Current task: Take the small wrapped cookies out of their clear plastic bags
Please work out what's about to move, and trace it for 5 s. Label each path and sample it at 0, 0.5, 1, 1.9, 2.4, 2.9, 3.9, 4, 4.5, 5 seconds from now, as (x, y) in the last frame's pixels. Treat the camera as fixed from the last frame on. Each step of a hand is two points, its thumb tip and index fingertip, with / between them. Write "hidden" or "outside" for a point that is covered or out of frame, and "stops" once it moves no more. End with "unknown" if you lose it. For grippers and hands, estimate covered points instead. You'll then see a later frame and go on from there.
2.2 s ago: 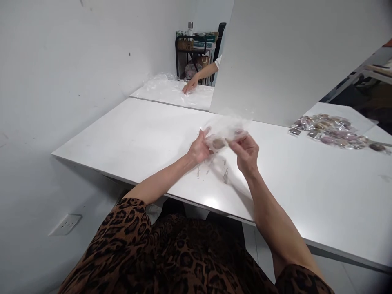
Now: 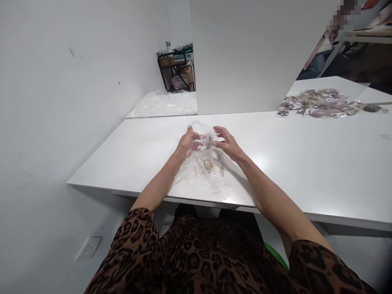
clear plastic bag: (205, 155) (201, 155) (202, 140) (208, 88) (207, 67) (211, 96) (151, 94) (143, 110) stops
wrapped dark brown cookie: (206, 142) (215, 145) (210, 139) (216, 133) (216, 137) (216, 137) (216, 137) (216, 137) (216, 136) (221, 145)
wrapped golden brown cookie: (208, 165) (204, 166) (215, 155) (224, 151) (224, 151) (224, 151) (224, 151) (224, 151) (224, 156) (229, 138)
left hand: (191, 124)/(198, 136) (203, 121)/(215, 125) (211, 94)/(215, 106) (214, 15)/(230, 38) outside/(227, 4) (220, 53)/(246, 61) (167, 91)/(159, 89) (185, 109)/(180, 104) (218, 140)/(213, 136) (222, 143)/(221, 143)
right hand: (213, 143)/(213, 132) (239, 127)/(240, 126) (224, 135)/(226, 132) (224, 137)/(227, 131) (233, 122)/(233, 126) (220, 131)/(216, 128) (226, 127)/(228, 132) (223, 136)/(226, 137) (218, 158)/(227, 153) (223, 132)/(232, 137)

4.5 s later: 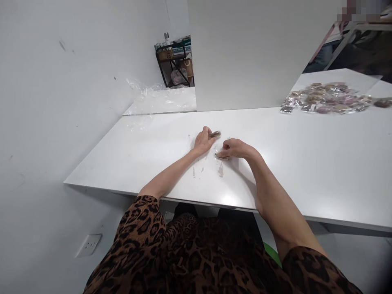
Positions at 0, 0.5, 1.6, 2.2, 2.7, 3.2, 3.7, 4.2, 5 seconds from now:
clear plastic bag: (141, 106) (141, 106) (141, 106) (141, 106) (141, 106) (141, 106) (141, 106) (141, 106) (124, 108)
wrapped dark brown cookie: (214, 135) (219, 144) (219, 147) (273, 143) (311, 110) hidden hidden hidden hidden
wrapped golden brown cookie: (222, 155) (227, 137) (223, 146) (276, 140) (313, 107) hidden hidden hidden hidden
left hand: (217, 138)/(211, 134) (220, 141)/(220, 141) (228, 156)/(224, 141) (226, 149)/(221, 140) (224, 146)/(221, 140) (224, 146)/(222, 141) (205, 132)/(205, 128) (184, 116)/(184, 114) (140, 124)/(134, 123)
right hand: (216, 157)/(225, 152) (221, 131)/(231, 135) (220, 148)/(226, 148) (265, 140)/(272, 145) (317, 95)/(320, 97) (263, 133)/(267, 131) (197, 152)/(200, 151) (185, 159)/(184, 160) (186, 159)/(184, 162)

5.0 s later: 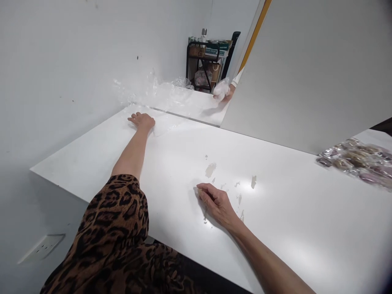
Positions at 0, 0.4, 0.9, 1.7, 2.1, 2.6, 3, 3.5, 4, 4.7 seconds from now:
clear plastic bag: (142, 100) (136, 108) (136, 108) (136, 108) (136, 108) (136, 108) (136, 108) (136, 108) (136, 108) hidden
clear plastic bag: (222, 90) (222, 90) (224, 132) (260, 207) (250, 201) (258, 209) (260, 216) (239, 185) (237, 195) (283, 230)
wrapped pink cookie: hidden hidden hidden hidden hidden hidden hidden (220, 172) (215, 176) (230, 200)
wrapped olive brown cookie: hidden hidden hidden hidden hidden hidden hidden (237, 183) (235, 188) (259, 208)
left hand: (152, 119)/(145, 116) (187, 120)/(187, 114) (217, 126)/(219, 125) (239, 183)/(225, 164) (230, 170)/(220, 162) (240, 179)/(225, 150) (235, 177)/(225, 172) (196, 151)/(205, 154) (196, 144)/(186, 139) (194, 126)/(191, 107)
right hand: (201, 192)/(196, 192) (201, 192)/(196, 191) (204, 188)/(199, 187) (265, 169)/(255, 173) (250, 179)/(246, 165) (269, 172)/(262, 172) (261, 182)/(261, 173) (259, 172)/(257, 164) (270, 177)/(271, 172) (301, 182)/(292, 171)

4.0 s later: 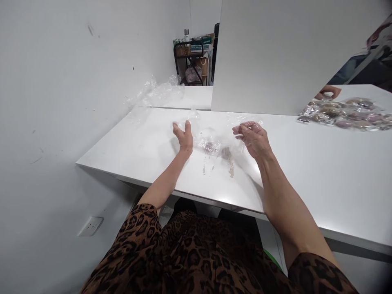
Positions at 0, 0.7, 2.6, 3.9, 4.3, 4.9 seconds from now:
clear plastic bag: (216, 140) (231, 137) hidden hidden (133, 117) (133, 117)
wrapped pink cookie: (210, 147) (219, 155) (225, 143) stops
wrapped olive brown cookie: (226, 152) (239, 154) (240, 143) stops
left hand: (188, 121)/(181, 120) (172, 91)/(172, 86) unknown
right hand: (240, 128)/(244, 127) (254, 122)/(253, 119) (257, 118)/(258, 117) (246, 125)/(241, 122) (245, 125)/(245, 124) (236, 146)/(242, 137)

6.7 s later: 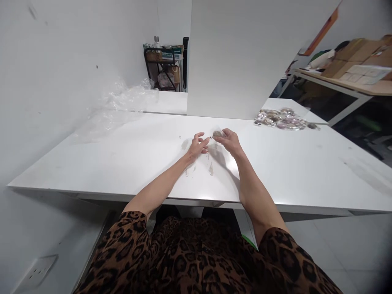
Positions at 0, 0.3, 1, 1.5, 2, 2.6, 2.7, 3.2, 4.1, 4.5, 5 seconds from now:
wrapped pink cookie: (217, 136) (228, 143) (260, 147) hidden hidden hidden hidden hidden hidden hidden hidden
wrapped olive brown cookie: (218, 133) (229, 140) (262, 145) (282, 109) hidden hidden hidden hidden hidden hidden hidden
clear plastic bag: hidden hidden hidden hidden (176, 116) (176, 116) (176, 116) (188, 122) (203, 142) (210, 140) (203, 145)
left hand: (210, 137)/(204, 134) (209, 139)/(203, 135) (207, 143)/(203, 138) (208, 144)/(206, 139) (206, 144)/(206, 138) (181, 126)/(176, 118) (183, 124)/(177, 115) (180, 119)/(182, 121) (191, 130)/(192, 136) (194, 133)/(194, 136) (201, 140)/(195, 136)
right hand: (213, 137)/(219, 137) (226, 144)/(231, 142) (257, 153)/(262, 151) (277, 116)/(281, 116) (231, 145)/(233, 144) (195, 144)/(197, 144) (195, 143)/(197, 144) (202, 137)/(204, 137) (212, 128)/(215, 135) (225, 121)/(224, 127) (226, 120)/(226, 127)

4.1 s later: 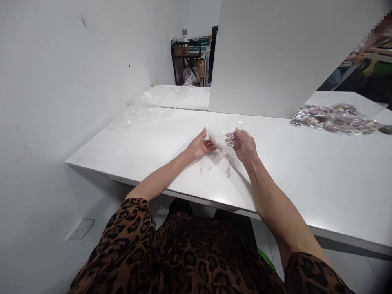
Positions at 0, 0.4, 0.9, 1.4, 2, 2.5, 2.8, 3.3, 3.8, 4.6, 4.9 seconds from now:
clear plastic bag: (222, 140) (230, 139) (221, 143) (232, 142) (237, 169) (236, 151) (226, 148) (227, 146) (226, 147) (204, 134) (206, 128)
left hand: (209, 127)/(211, 133) (212, 129)/(212, 133) (219, 138)/(213, 133) (220, 139)/(211, 139) (234, 149)/(227, 130) (201, 123)/(199, 132) (206, 116)/(206, 126) (209, 121)/(199, 107) (223, 131)/(221, 134) (194, 106)/(203, 108) (200, 105)/(211, 105)
right hand: (234, 126)/(236, 134) (249, 118)/(248, 125) (251, 116)/(251, 125) (264, 127)/(265, 129) (255, 119)/(252, 125) unknown

